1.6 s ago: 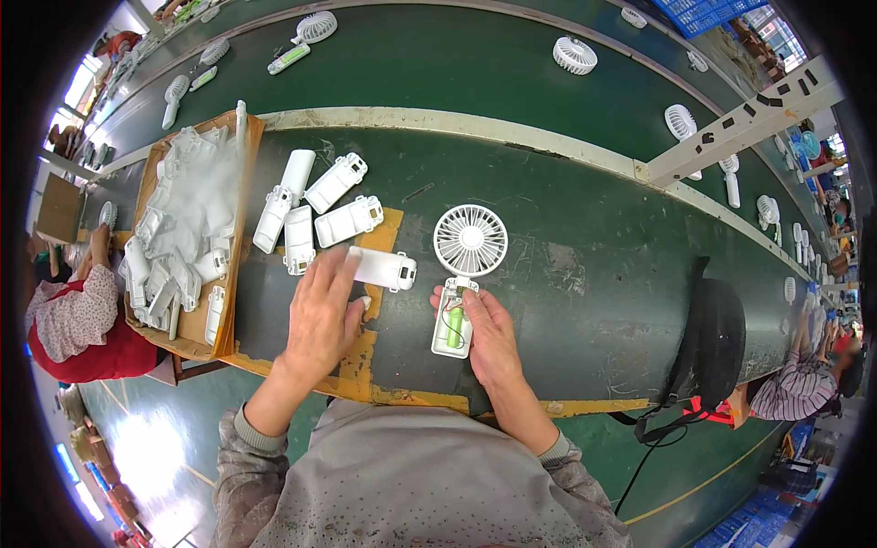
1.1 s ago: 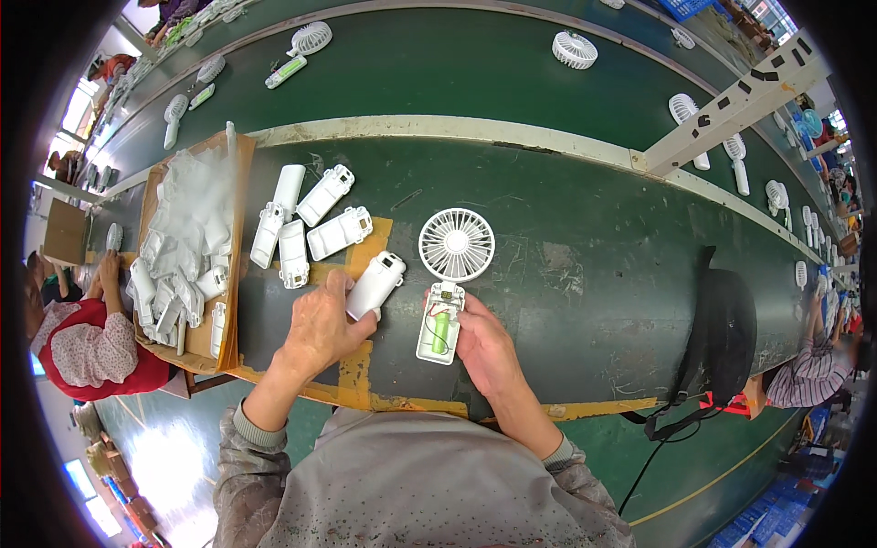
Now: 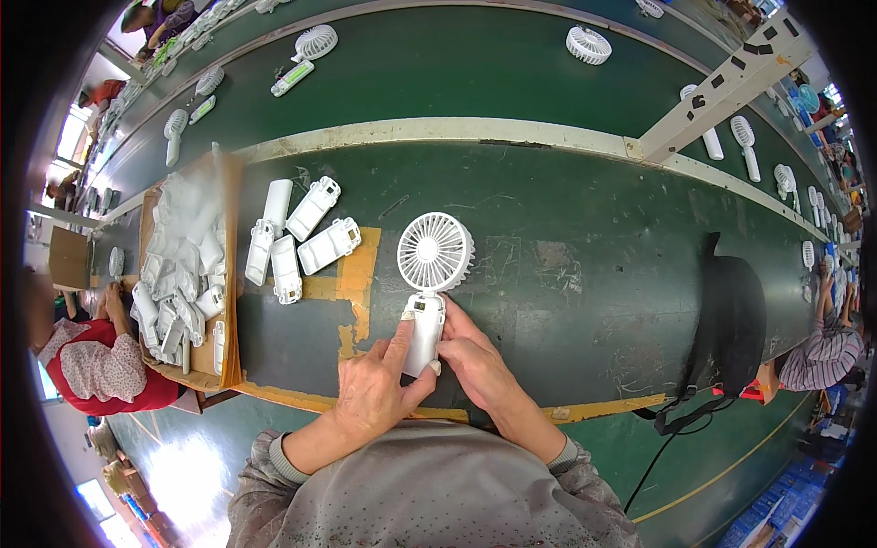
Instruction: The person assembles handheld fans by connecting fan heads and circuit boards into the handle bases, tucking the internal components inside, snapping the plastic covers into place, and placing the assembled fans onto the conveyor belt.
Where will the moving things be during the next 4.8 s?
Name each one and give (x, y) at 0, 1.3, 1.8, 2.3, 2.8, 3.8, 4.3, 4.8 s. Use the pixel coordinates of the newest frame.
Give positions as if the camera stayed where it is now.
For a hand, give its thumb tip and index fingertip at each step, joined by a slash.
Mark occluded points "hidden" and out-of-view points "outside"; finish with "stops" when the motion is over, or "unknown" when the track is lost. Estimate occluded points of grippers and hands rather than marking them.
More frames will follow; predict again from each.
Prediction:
white handheld fan: (432, 285) (456, 284) (476, 292) (464, 261) (455, 66) (624, 89) stops
white handheld fan: (308, 53) (308, 53) (308, 53) (308, 53) (308, 53) (423, 108) (477, 262) (446, 258)
white plastic handle cover: (423, 333) (434, 333) (447, 340) (440, 308) (439, 83) (615, 108) stops
left hand: (427, 374)/(404, 323) (438, 363)/(425, 352) (448, 370)/(430, 344) (438, 331)/(446, 328) (441, 99)/(434, 71) (370, 163)/(386, 132) (417, 304)/(424, 272) (417, 222)/(416, 162)
right hand: (442, 348)/(427, 294) (449, 321)/(436, 296) (455, 329)/(449, 301) (448, 293)/(440, 272) (437, 290)/(428, 281) (476, 258)/(473, 238) (421, 333)/(429, 310) (417, 338)/(430, 316)

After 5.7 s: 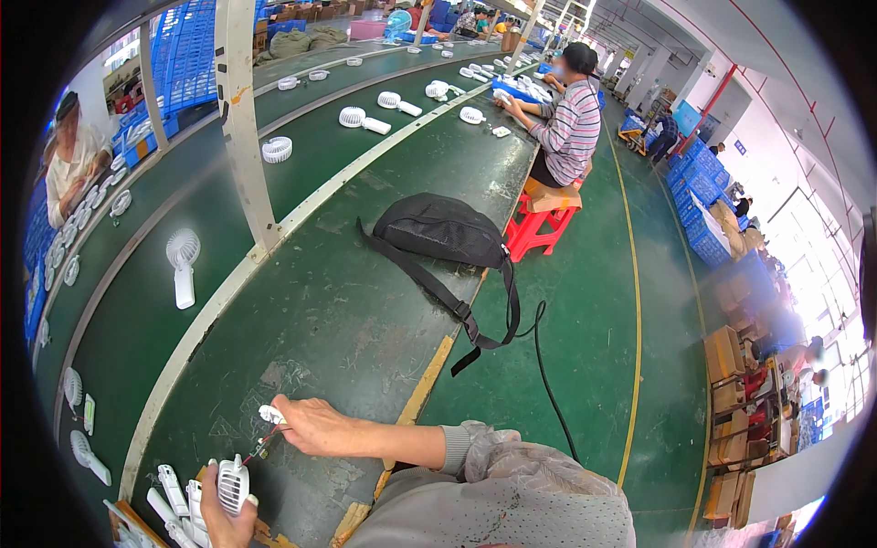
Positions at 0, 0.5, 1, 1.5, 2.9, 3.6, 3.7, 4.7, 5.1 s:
white handheld fan: (241, 473) (245, 492) (237, 446) (227, 471) (237, 456) stops
left hand: (251, 506)/(213, 466) (221, 509)/(187, 475) (232, 430)/(209, 402) (229, 444)/(214, 421) (273, 474)/(269, 471) (278, 476)/(276, 473) (280, 477)/(276, 475) (292, 487)/(280, 463) (281, 479)/(269, 458)
right hand: (288, 428)/(285, 411) (276, 431)/(294, 457) (294, 449)/(292, 452) (289, 470)/(286, 471) (282, 434)/(281, 458) (287, 446)/(283, 460) (287, 447)/(285, 461) (294, 469)/(281, 462) (282, 457)/(283, 464)

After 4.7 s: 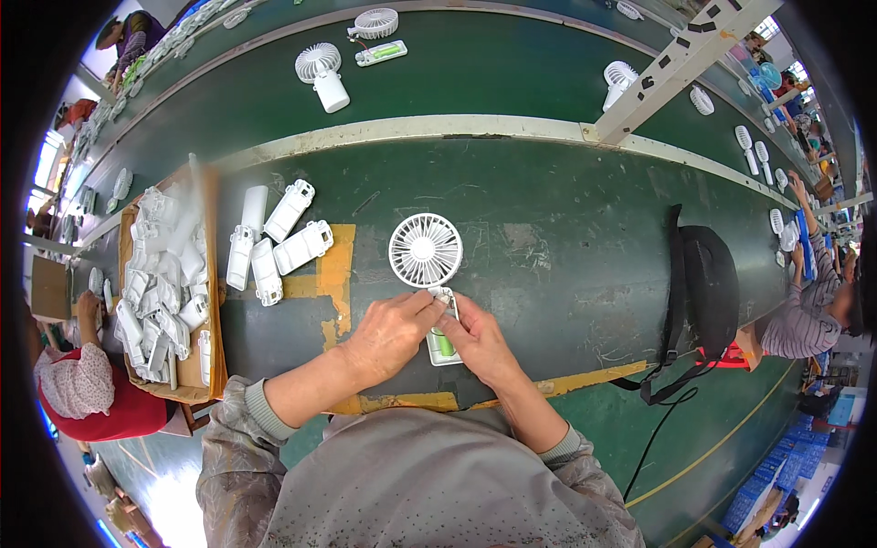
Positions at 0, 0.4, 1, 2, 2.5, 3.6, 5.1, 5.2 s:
white handheld fan: (432, 279) (433, 279) (441, 278) (502, 285) (499, 283) (500, 285) (454, 259) (455, 257)
white plastic handle cover: (303, 247) (303, 247) (303, 247) (348, 252) (367, 255) (386, 269) (437, 307) (439, 306)
left hand: (420, 329)/(438, 303) (421, 315)/(437, 291) (421, 320)/(418, 314) (325, 250)/(320, 221) (351, 255)/(345, 233) (365, 284)/(355, 238) (427, 347)/(405, 295) (429, 346)/(407, 295)
right hand: (439, 317)/(431, 298) (442, 298)/(430, 301) (448, 295)/(438, 293) (443, 274)/(433, 278) (437, 269)/(429, 273) (438, 268)/(428, 273) (452, 308)/(435, 275) (449, 310)/(433, 276)

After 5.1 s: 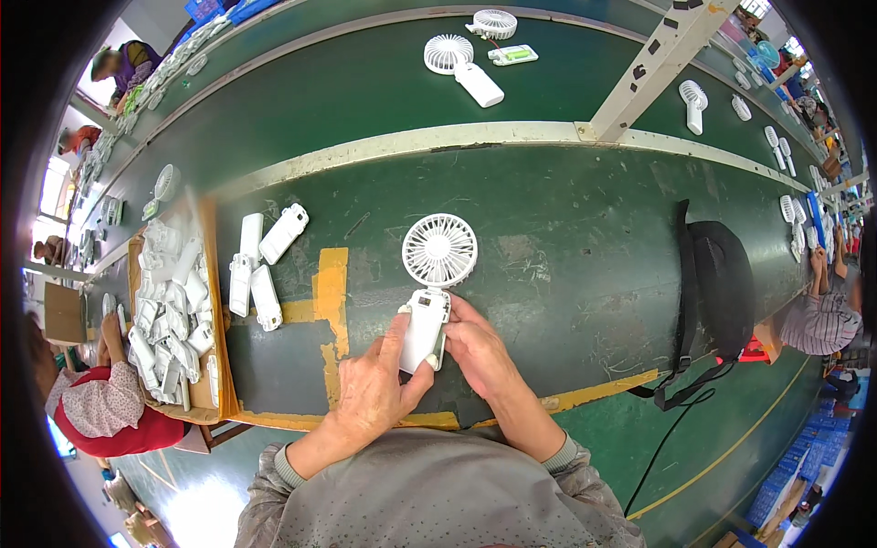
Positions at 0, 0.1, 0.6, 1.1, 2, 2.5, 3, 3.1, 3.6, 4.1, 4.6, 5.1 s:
white handheld fan: (434, 282) (435, 282) (431, 283) (431, 285) (459, 290) (451, 262) (328, 90) (339, 87) (500, 68) stops
white handheld fan: (164, 189) (164, 189) (164, 189) (164, 189) (164, 189) (164, 189) (164, 189) (164, 189) (188, 160) (230, 187) (366, 314) (372, 314)
white plastic handle cover: (425, 330) (425, 331) (424, 333) (429, 336) (452, 339) (434, 307) (362, 120) (373, 116) (439, 100) stops
left hand: (424, 367)/(399, 316) (426, 365)/(401, 315) (428, 367)/(404, 316) (428, 371)/(408, 318) (441, 363)/(422, 353) (418, 326)/(423, 316) (346, 130)/(342, 100) (361, 129)/(349, 108) (235, 148)/(200, 160) (312, 238)/(282, 171) (350, 359)/(349, 287) (343, 338)/(338, 287)
right hand: (448, 327)/(431, 293) (445, 329)/(429, 294) (439, 340)/(425, 293) (433, 330)/(426, 296) (445, 328)/(438, 300) (441, 299)/(431, 277) (419, 300)/(410, 291) (421, 303)/(412, 293) (423, 304)/(414, 294) (437, 288)/(426, 280) (462, 284)/(471, 246) (476, 299)/(455, 278)

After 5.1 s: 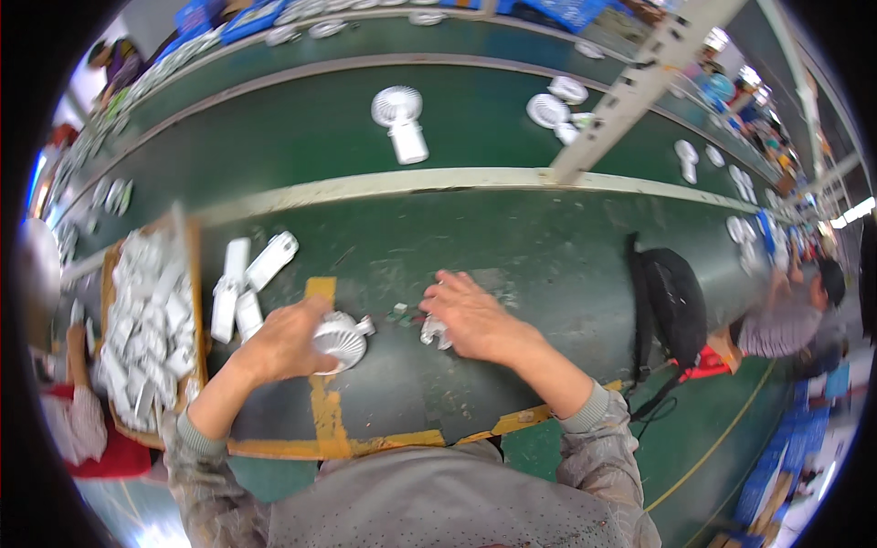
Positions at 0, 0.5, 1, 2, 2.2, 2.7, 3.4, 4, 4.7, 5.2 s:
white handheld fan: (367, 336) (363, 308) (394, 357) (402, 328) (404, 323) (397, 318) (417, 308) stops
left hand: (331, 363)/(324, 315) (297, 293)/(274, 245) (360, 362)/(340, 283) (380, 305)/(378, 261) (396, 300)/(392, 255) (394, 296)/(386, 256) (403, 344)/(409, 334) (393, 343)/(395, 330) (385, 339)/(390, 324) (388, 337)/(388, 336)
right hand: (451, 326)/(430, 308) (407, 335)/(408, 331) (392, 359)/(385, 361) (392, 359)/(385, 360) (403, 354)/(396, 353) (402, 348)/(393, 345) (403, 328)/(392, 332) (405, 321)/(399, 324) (405, 326)/(395, 329) (402, 326)/(395, 333)

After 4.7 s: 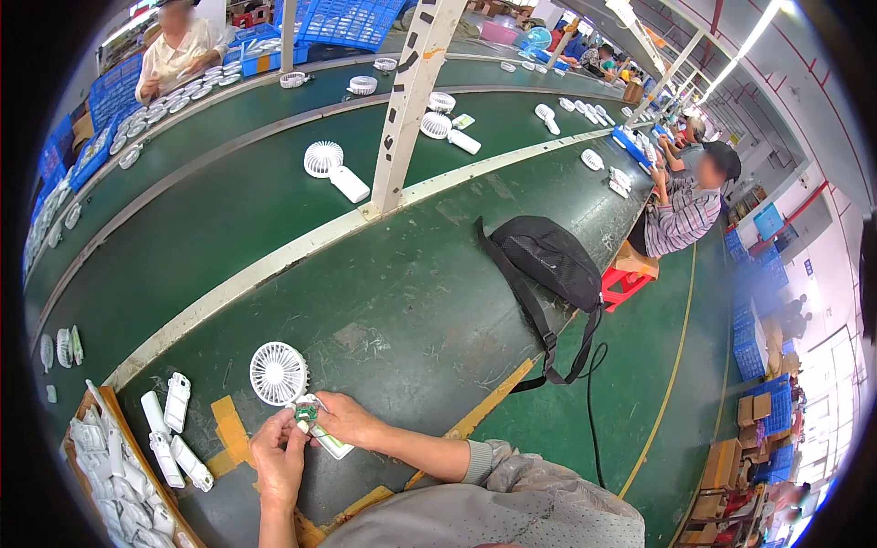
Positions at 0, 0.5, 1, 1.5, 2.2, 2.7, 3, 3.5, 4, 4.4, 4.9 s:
white handheld fan: (295, 392) (294, 395) (304, 388) (303, 393) (303, 393) (301, 395) (300, 396) (298, 396) (306, 392) stops
white plastic handle cover: (177, 403) (177, 403) (177, 403) (177, 403) (177, 403) (177, 403) (177, 403) (177, 403) (177, 403) (177, 403) (226, 403)
left hand: (296, 427)/(293, 412) (295, 426)/(295, 424) (302, 423)/(301, 418) (301, 423)/(300, 420) (305, 428)/(300, 421) (311, 435)/(310, 414) (316, 440)/(314, 420) (311, 425)/(310, 406) (317, 435)/(311, 431) (241, 422)/(237, 412) (232, 421)/(215, 391)
right hand: (308, 408)/(303, 413) (305, 410)/(304, 417) (324, 380)/(311, 401) (324, 392)/(312, 404) (324, 399)/(314, 407) (323, 423)/(307, 410) (324, 425)/(308, 409) (318, 407)/(309, 408) (318, 402)/(308, 407) stops

